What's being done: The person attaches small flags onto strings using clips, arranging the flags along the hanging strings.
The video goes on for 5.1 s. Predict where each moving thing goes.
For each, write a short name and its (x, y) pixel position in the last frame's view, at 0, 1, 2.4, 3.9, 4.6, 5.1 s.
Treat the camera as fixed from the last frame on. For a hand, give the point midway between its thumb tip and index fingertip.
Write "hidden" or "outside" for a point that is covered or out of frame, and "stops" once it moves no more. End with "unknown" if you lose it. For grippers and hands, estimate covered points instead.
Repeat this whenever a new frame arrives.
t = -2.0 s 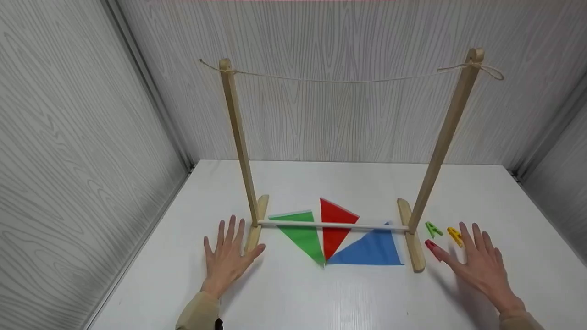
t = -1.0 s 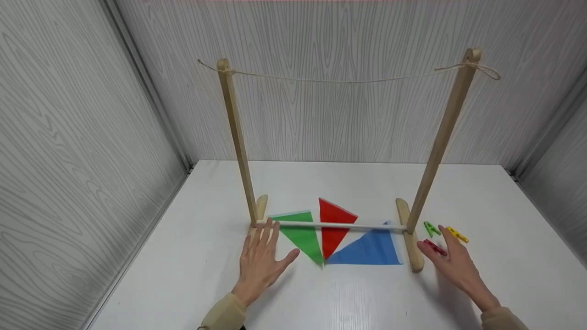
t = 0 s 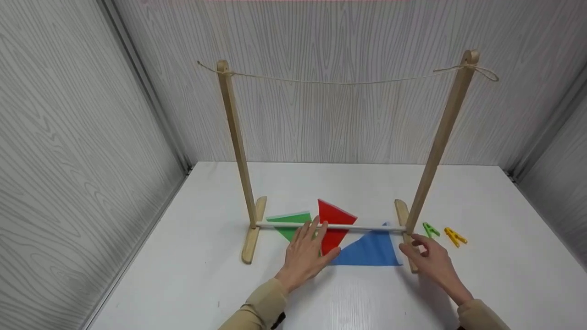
left hand: (329, 231) (351, 242) (359, 237) (358, 228) stops
right hand: (400, 236) (393, 242) (392, 244) (391, 247) (384, 239) (393, 228)

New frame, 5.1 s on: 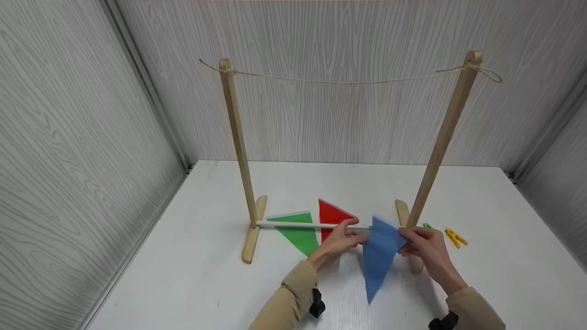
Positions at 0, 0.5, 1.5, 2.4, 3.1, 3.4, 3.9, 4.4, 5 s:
blue triangular flag: (381, 249) (379, 238) (381, 241) (377, 236) (379, 238) (379, 237) (379, 235) (380, 233) (382, 225)
yellow clip: (456, 237) (456, 237) (456, 237) (456, 237) (455, 238) (455, 238) (453, 225) (451, 211) (455, 193)
left hand: (360, 224) (357, 209) (357, 212) (351, 211) (353, 211) (353, 211) (353, 210) (353, 207) (354, 200)
right hand: (394, 228) (392, 228) (400, 219) (452, 227) (458, 238) (456, 238) (451, 225) (453, 207) (461, 191)

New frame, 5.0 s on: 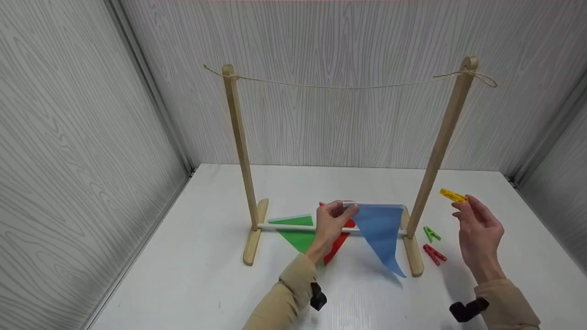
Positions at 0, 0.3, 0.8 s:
blue triangular flag: (382, 228) (382, 219) (386, 204)
yellow clip: (453, 196) (452, 188) (455, 165)
left hand: (354, 203) (354, 196) (356, 182)
right hand: (461, 194) (460, 184) (463, 161)

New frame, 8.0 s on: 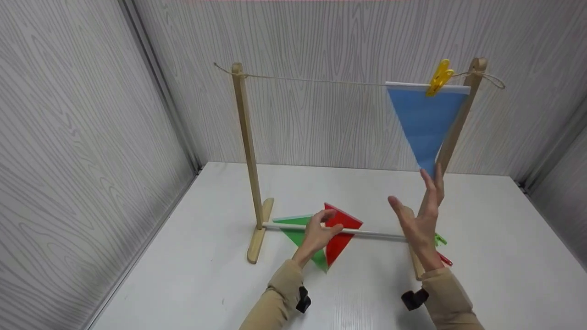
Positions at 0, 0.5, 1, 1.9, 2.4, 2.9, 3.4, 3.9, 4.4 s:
red triangular flag: (342, 232) (342, 232) (342, 232) (340, 231) (345, 241) (345, 246) (346, 248) (347, 251) (350, 254)
left hand: (336, 215) (332, 234) (332, 242) (331, 250) stops
right hand: (401, 180) (370, 217) (353, 234) (353, 238) (351, 240) (351, 241) (356, 239) (355, 241) (359, 239)

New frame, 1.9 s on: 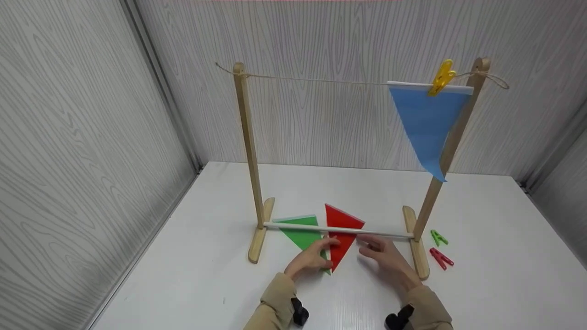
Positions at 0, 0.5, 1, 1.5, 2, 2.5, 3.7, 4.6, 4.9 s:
red triangular flag: (341, 231) (347, 241) (346, 246) (347, 248) (349, 251) (351, 254) (364, 262) stops
left hand: (332, 250) (332, 252) (332, 249) (332, 250) (332, 250) (333, 250) (330, 241) (328, 239) (332, 241)
right hand: (354, 238) (353, 239) (353, 241) (357, 238) (356, 241) (361, 239) (364, 238) stops

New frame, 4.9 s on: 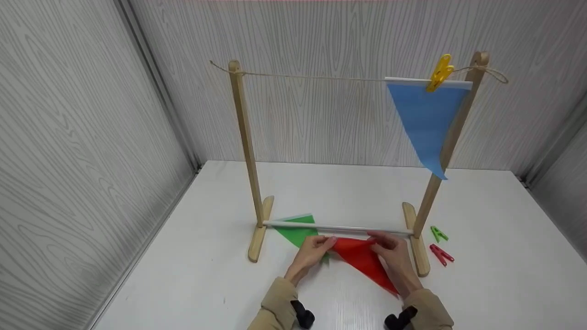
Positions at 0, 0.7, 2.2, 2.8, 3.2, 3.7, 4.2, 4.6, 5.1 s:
red triangular flag: (365, 258) (364, 256) (362, 251) (359, 247) (353, 240) (352, 239) (348, 240) stops
left hand: (332, 239) (334, 240) (337, 230) (333, 224) (332, 221) stops
right hand: (365, 234) (367, 230) (369, 224) (370, 221) (379, 222) (406, 225) (431, 229) stops

